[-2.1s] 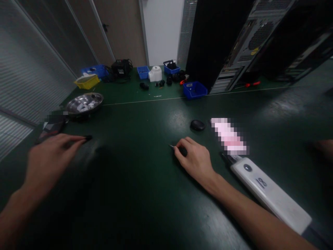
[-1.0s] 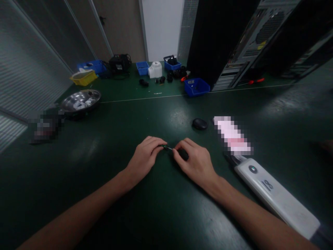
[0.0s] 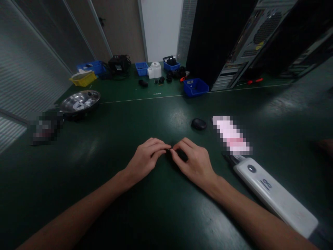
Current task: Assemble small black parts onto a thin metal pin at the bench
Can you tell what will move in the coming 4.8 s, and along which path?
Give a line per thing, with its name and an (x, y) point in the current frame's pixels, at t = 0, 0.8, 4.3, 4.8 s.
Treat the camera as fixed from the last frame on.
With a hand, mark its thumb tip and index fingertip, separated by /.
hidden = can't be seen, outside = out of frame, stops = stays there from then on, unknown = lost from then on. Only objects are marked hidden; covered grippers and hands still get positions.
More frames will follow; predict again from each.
right hand: (173, 150)/(174, 152) (180, 146)/(181, 149) (179, 148)/(179, 150) (178, 148)/(179, 150)

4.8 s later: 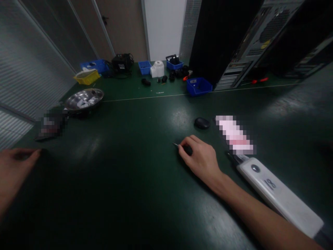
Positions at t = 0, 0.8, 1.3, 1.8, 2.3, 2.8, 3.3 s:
small black part: hidden (172, 150) (169, 144) (168, 145) (170, 149) (171, 146) (173, 146)

